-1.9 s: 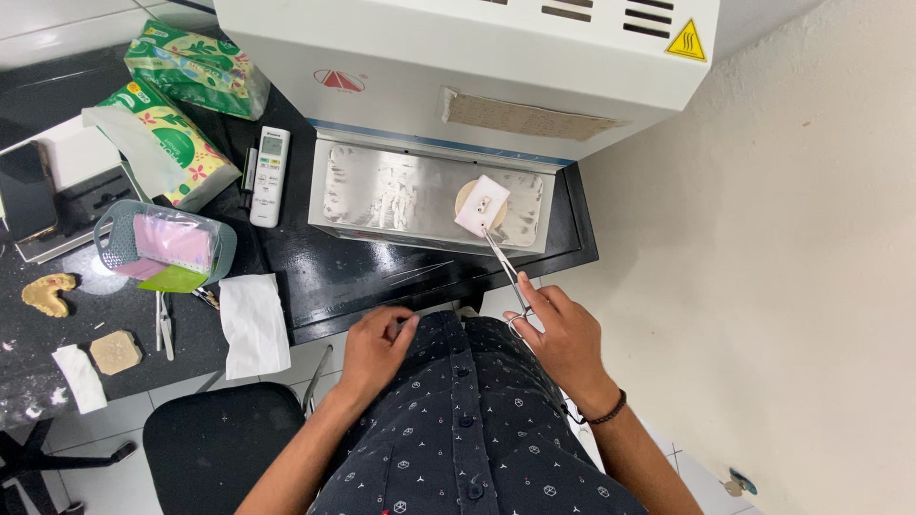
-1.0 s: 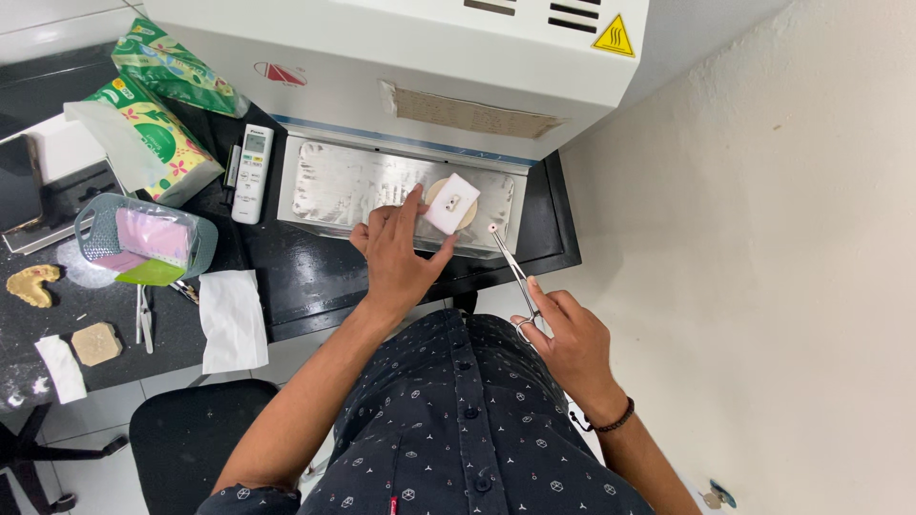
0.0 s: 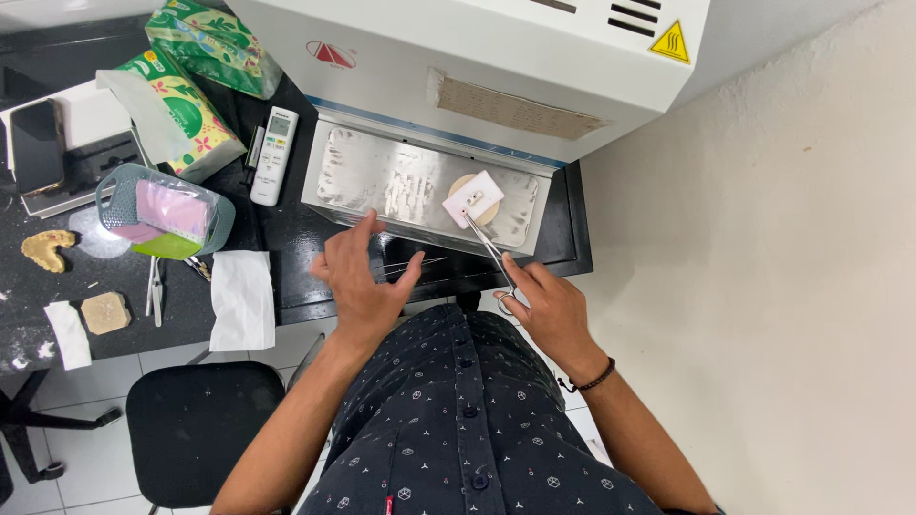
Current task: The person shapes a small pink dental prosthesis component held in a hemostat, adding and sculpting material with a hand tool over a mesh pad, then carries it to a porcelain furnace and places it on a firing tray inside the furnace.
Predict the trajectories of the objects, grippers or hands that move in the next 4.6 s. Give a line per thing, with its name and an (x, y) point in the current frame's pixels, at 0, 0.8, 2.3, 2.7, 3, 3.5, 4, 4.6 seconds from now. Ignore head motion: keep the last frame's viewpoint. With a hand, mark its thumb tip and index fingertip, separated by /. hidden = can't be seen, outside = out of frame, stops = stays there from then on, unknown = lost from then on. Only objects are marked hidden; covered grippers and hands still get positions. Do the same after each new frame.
left hand: (419, 258)/(369, 212) (411, 259)/(371, 221) (433, 215)/(436, 174) (425, 212)/(429, 171) (428, 212)/(431, 169) (426, 210)/(431, 167) (422, 209)/(427, 167) (419, 208)/(423, 166)

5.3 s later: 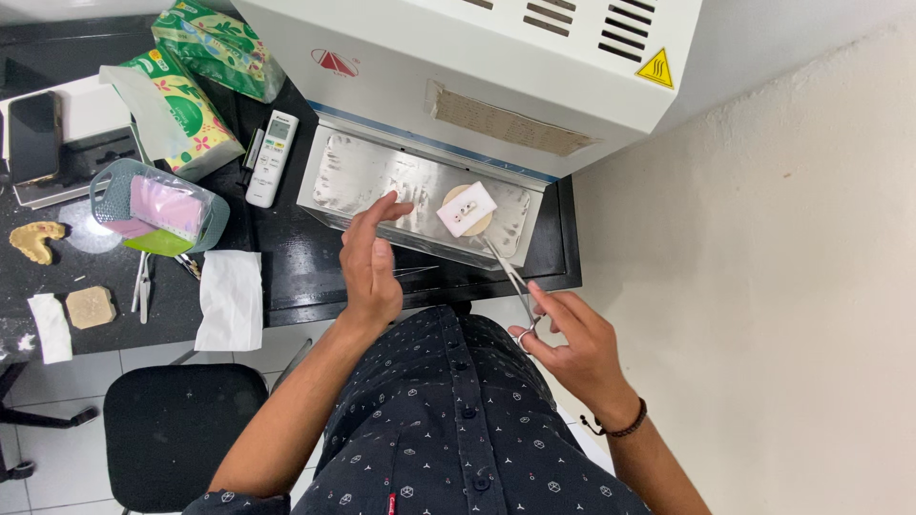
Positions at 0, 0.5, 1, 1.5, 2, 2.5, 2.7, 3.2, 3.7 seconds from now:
steel hemostat forceps: (515, 283) (405, 319) (324, 343) (181, 358) (204, 371) (265, 399) (288, 407) (330, 439) (292, 428)
left hand: (385, 236)/(393, 195) (396, 321)/(415, 297) (322, 339)/(342, 325) (194, 368)/(215, 365) (177, 367)/(217, 372) (173, 381)/(184, 387) (168, 404)/(171, 427) (245, 430)/(250, 422) (303, 413)/(313, 418)
right hand: (510, 334)/(525, 283) (439, 363)/(420, 312) (357, 388)/(340, 345) (186, 427)/(191, 373) (193, 428)/(211, 378) (252, 427)/(263, 399) (268, 426)/(280, 396) (312, 459)/(324, 427) (279, 462)/(288, 420)

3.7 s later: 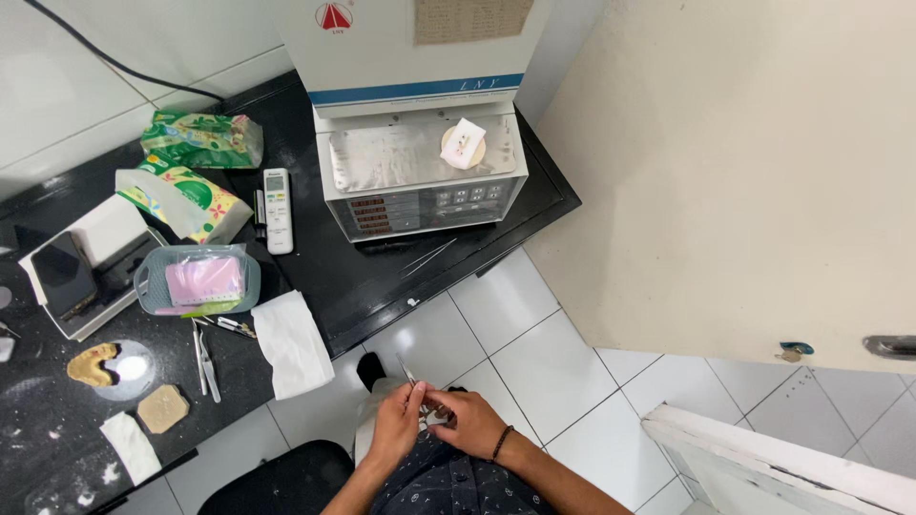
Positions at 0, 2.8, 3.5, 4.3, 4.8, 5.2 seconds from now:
steel hemostat forceps: (422, 396) hidden (263, 474) (209, 384) (172, 382) (175, 389)
left hand: (426, 376)/(435, 383) (362, 439)/(362, 435) (265, 482)/(269, 475) (172, 463)/(162, 447) (262, 482)/(264, 474) (272, 474)/(271, 470)
right hand: (425, 430)/(415, 390) (391, 422)/(420, 404) (276, 477)/(276, 466) (217, 409)/(220, 405) (176, 396)/(181, 393) (214, 411)/(218, 409)

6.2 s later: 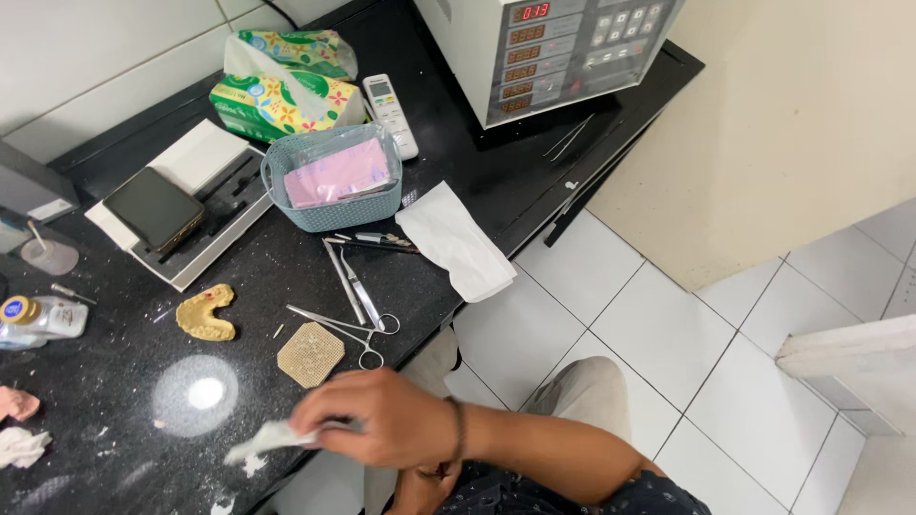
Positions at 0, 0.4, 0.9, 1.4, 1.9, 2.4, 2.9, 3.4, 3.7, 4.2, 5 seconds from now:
narrow folded white tissue: (275, 439) (622, 376) (653, 293) (651, 175) (565, 200) (435, 193) (413, 176) stops
thin angled steel tweezers: (567, 139) (567, 139) (567, 139) (567, 139) (567, 139) (567, 139) (575, 144) (498, 143) (494, 142) (503, 160) (503, 160)
wide curved-tip steel tweezers: (362, 293) (362, 293) (362, 293) (362, 293) (362, 293) (362, 293) (362, 293) (362, 293) (362, 293) (357, 294) (684, 100)
left hand: (476, 438)/(467, 427) (531, 406)/(526, 397) (672, 260)/(668, 263) (682, 80)/(659, 67) (588, 94)/(579, 96) (478, 59)/(467, 35) (572, 74)/(554, 68) (410, 168)/(392, 182) (350, 175)/(332, 191) (389, 199)/(370, 218) outside/(706, 2)
right hand: (333, 444)/(323, 434) (608, 344)/(612, 345) (690, 242)/(690, 242) (749, 75)/(738, 61) (614, 69)/(610, 80) (587, 31)/(574, 28) (597, 4)/(576, 18) (473, 56)/(479, 45) (479, 51)/(480, 24) (587, 104)/(583, 95) outside

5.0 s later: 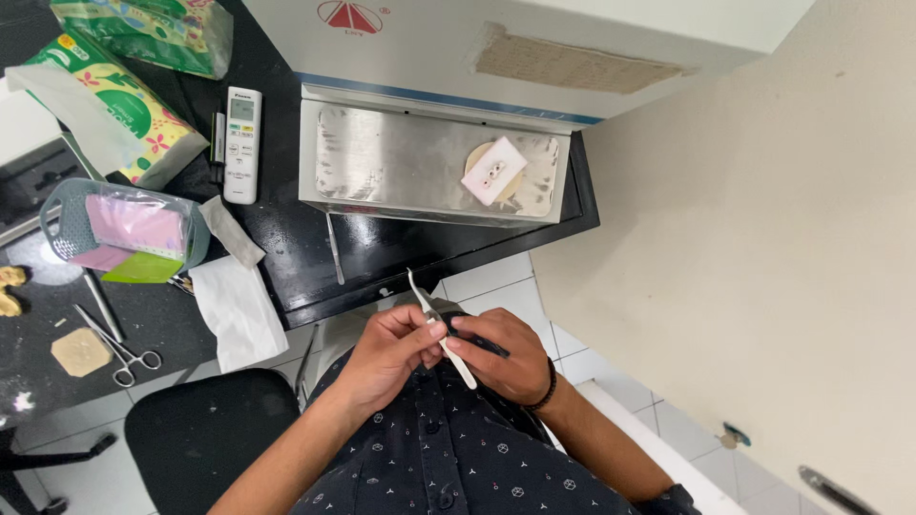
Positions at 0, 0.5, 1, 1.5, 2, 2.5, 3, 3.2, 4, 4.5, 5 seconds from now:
wide curved-tip steel tweezers: (444, 336) (539, 302) (545, 281) (595, 222) (557, 171) (540, 166) (541, 167) (542, 165) stops
left hand: (434, 327)/(431, 337) (486, 299)/(501, 296) (480, 298)/(487, 302) (403, 291)/(406, 299) (350, 295)/(347, 298) stops
right hand: (451, 350)/(450, 339) (563, 315)/(563, 296) (543, 284)/(545, 258) (586, 217)/(602, 198) (523, 166)/(537, 141) (507, 161)/(518, 137) (505, 163)/(519, 139) (505, 162)/(518, 138) (503, 156)/(514, 130) stops

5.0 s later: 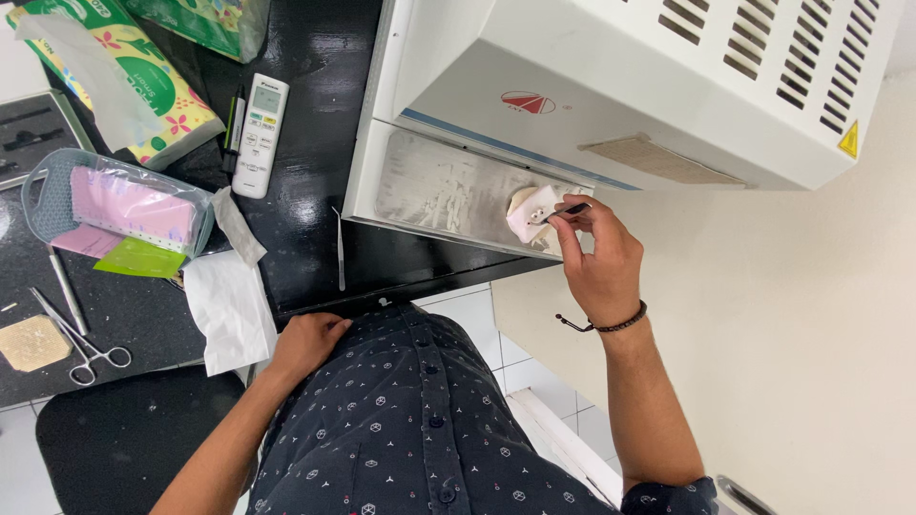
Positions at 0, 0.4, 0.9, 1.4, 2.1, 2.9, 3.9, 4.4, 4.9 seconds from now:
wide curved-tip steel tweezers: (565, 213) (567, 214) (569, 217) (570, 218) (568, 221) (568, 223) (613, 250) (591, 301) (478, 388)
left hand: (358, 313)/(353, 315) (359, 313)/(353, 313) (360, 314)/(354, 317) (362, 314)/(355, 315) (362, 313)/(356, 315) (358, 318)/(352, 320) (368, 315)/(362, 317) (365, 340)/(357, 339) (353, 415)/(345, 406)
right hand: (554, 218)/(569, 198) (556, 221)/(572, 201) (558, 222)/(574, 204) (557, 225)/(574, 204) (558, 227)/(574, 209) (559, 227)/(577, 209) (630, 252)/(638, 240) (611, 298)/(611, 287) (488, 379)/(482, 368)

